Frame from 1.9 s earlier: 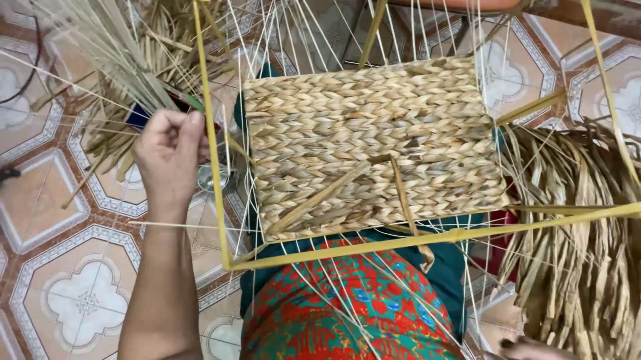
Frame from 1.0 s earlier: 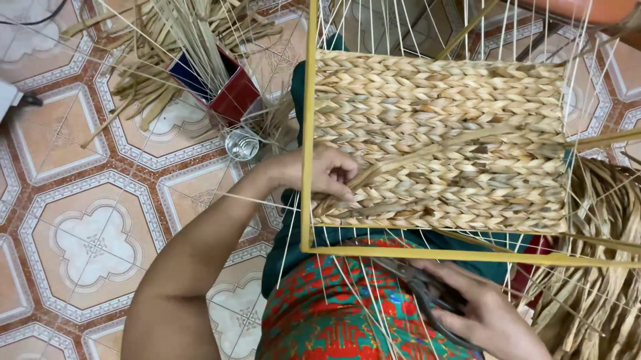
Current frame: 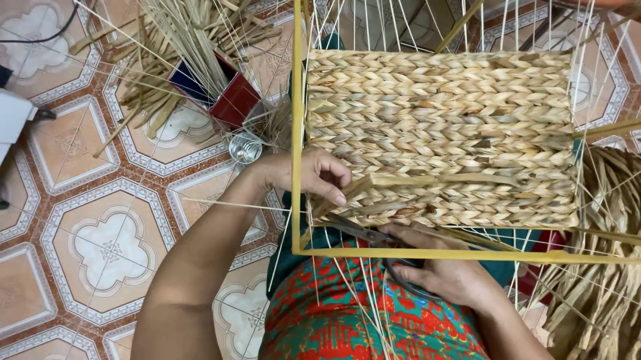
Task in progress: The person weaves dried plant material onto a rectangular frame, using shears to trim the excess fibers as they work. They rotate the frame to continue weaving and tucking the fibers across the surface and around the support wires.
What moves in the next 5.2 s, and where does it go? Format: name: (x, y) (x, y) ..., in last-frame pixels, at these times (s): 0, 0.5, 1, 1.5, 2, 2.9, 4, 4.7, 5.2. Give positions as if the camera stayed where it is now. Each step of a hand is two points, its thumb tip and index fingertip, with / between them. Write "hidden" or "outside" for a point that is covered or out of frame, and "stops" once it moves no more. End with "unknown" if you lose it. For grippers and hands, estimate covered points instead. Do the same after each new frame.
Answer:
woven basket on yellow frame: (441, 138) (441, 140) (443, 139) (441, 141) (438, 139) (441, 141) (540, 165) (540, 165) (503, 153)
black-handled metal shears: (391, 245) (379, 246) (401, 249) (422, 261) (418, 258) (422, 255) outside (566, 318) (537, 326)
long dried fiber ends: (406, 181) (409, 180) (405, 149) (409, 175) (408, 170) (399, 150) (601, 229) hidden hidden
left hand: (343, 206)/(336, 197) (351, 205)/(342, 197) (361, 181)/(359, 181) (368, 209)/(360, 198) (359, 210)/(357, 200) (368, 190)/(362, 183) (515, 300)/(587, 256) (233, 175)/(238, 136) (321, 183)/(334, 174)
right hand: (393, 271)/(384, 224) (384, 269)/(368, 227) (411, 277)/(401, 233) (434, 292)/(427, 244) (432, 287)/(428, 243) (433, 290)/(432, 259) (542, 315)/(593, 267) unknown

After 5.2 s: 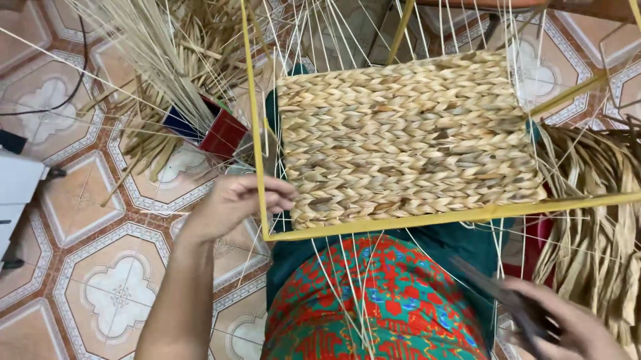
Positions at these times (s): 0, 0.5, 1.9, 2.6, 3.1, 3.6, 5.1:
black-handled metal shears: (516, 305) (375, 239) (429, 269) (391, 237) (380, 235) (376, 236) (437, 270)
left hand: (274, 196)/(287, 187) (322, 205)/(317, 197) (343, 214)/(341, 204) (331, 202)/(330, 201) (333, 201)/(330, 201) (334, 201)/(332, 199) (373, 214)/(369, 207)
right hand: (520, 335)/(508, 286) (392, 265)/(383, 219) (444, 298)/(433, 248) (409, 270)/(393, 219) (395, 267)/(385, 225) (391, 264)/(391, 237) (447, 293)/(446, 250)

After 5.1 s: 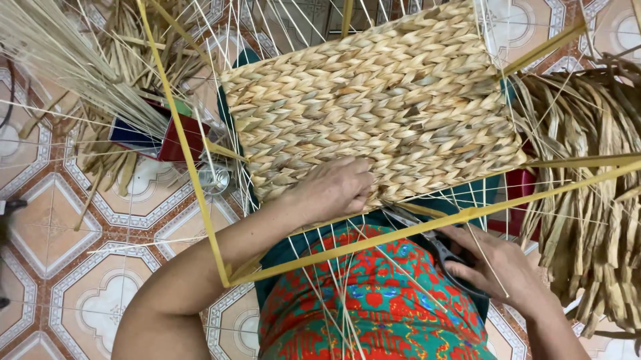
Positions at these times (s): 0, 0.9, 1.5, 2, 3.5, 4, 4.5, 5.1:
woven basket on yellow frame: (371, 112) (369, 115) (371, 118) (368, 118) (372, 141) (366, 137) (352, 149) (351, 147)
black-handled metal shears: (436, 245) (408, 224) (400, 228) (480, 246) (544, 223) (523, 192) (519, 191) (520, 199)
left hand: (360, 200)/(354, 194) (355, 197)/(350, 192) (361, 181)/(354, 176) (382, 198)/(381, 187) (150, 254)/(160, 232) (439, 123)/(466, 116) (480, 141)/(488, 135) (482, 155)/(483, 157)
right hand: (448, 267)/(442, 223) (426, 252)/(417, 213) (418, 248)/(398, 212) (491, 263)/(482, 226) (554, 250)/(552, 216) (527, 226)/(539, 183) (527, 226)/(538, 183) (525, 231)/(533, 189)

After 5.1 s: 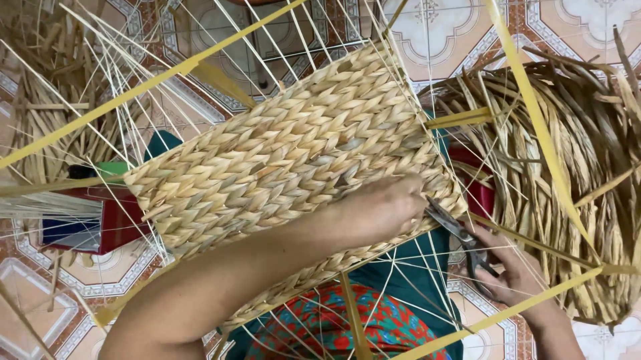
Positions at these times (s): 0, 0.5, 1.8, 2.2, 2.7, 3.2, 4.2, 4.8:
black-handled metal shears: (465, 238) (466, 247) (472, 263) (429, 217) (423, 214) (440, 226) (440, 220) (409, 233)
left hand: (410, 217)/(412, 217) (407, 222)/(409, 213) (370, 148)/(376, 147) (361, 178)/(367, 164) (384, 162)/(381, 159) (365, 161)/(368, 160) (395, 166)/(395, 164) (351, 204)/(353, 199)
right hand: (473, 272)/(475, 227) (474, 284)/(478, 239) (485, 297)/(479, 254) (438, 260)/(442, 207) (436, 249)/(435, 204) (448, 264)/(454, 216) (449, 260)/(454, 212) (430, 265)/(414, 218)

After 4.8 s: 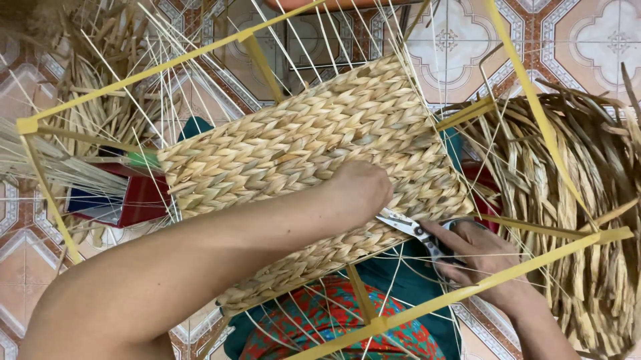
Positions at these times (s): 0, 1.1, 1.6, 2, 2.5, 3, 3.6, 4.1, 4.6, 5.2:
black-handled metal shears: (421, 234) (404, 231) (384, 222) (427, 229) (415, 220) (400, 216) (398, 221) (398, 218) (412, 205) (398, 208)
left hand: (368, 202)/(370, 199) (349, 194)/(345, 195) (344, 196)/(338, 201) (388, 192)/(370, 171) (361, 184)/(365, 184) (355, 196)/(356, 187) (353, 184)/(349, 182) (351, 190)/(348, 187) (357, 143)/(357, 139) (351, 169)/(343, 172)
right hand: (438, 267)/(427, 220) (425, 262)/(403, 225) (410, 252)/(389, 216) (436, 261)/(430, 212) (428, 257)/(420, 206) (416, 244)/(404, 208) (415, 248)/(403, 212) (413, 249)/(403, 206) (422, 241)/(417, 200) (413, 243)/(400, 199)

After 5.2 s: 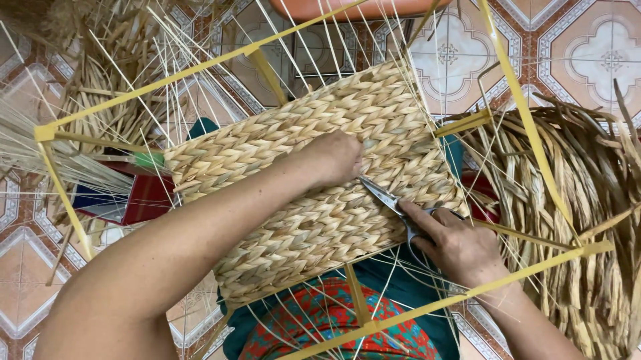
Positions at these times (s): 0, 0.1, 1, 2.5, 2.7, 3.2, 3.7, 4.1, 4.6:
black-handled metal shears: (399, 208) (398, 208) (399, 209) (405, 194) (403, 191) (396, 189) (412, 191) (393, 172) (380, 172)
left hand: (354, 169)/(346, 173) (355, 172)/(350, 171) (350, 165)/(344, 164) (351, 163)/(347, 154) (352, 148)/(354, 143) (368, 148)/(362, 148) (360, 140)/(350, 138) (353, 130)/(346, 128) (357, 122)/(350, 120)
right hand: (413, 243)/(401, 199) (414, 243)/(401, 199) (412, 241)/(407, 196) (410, 236)/(415, 186) (407, 230)/(413, 184) (402, 221)/(405, 182) (414, 232)/(422, 184) (398, 208)/(402, 164) (388, 204)/(389, 163)

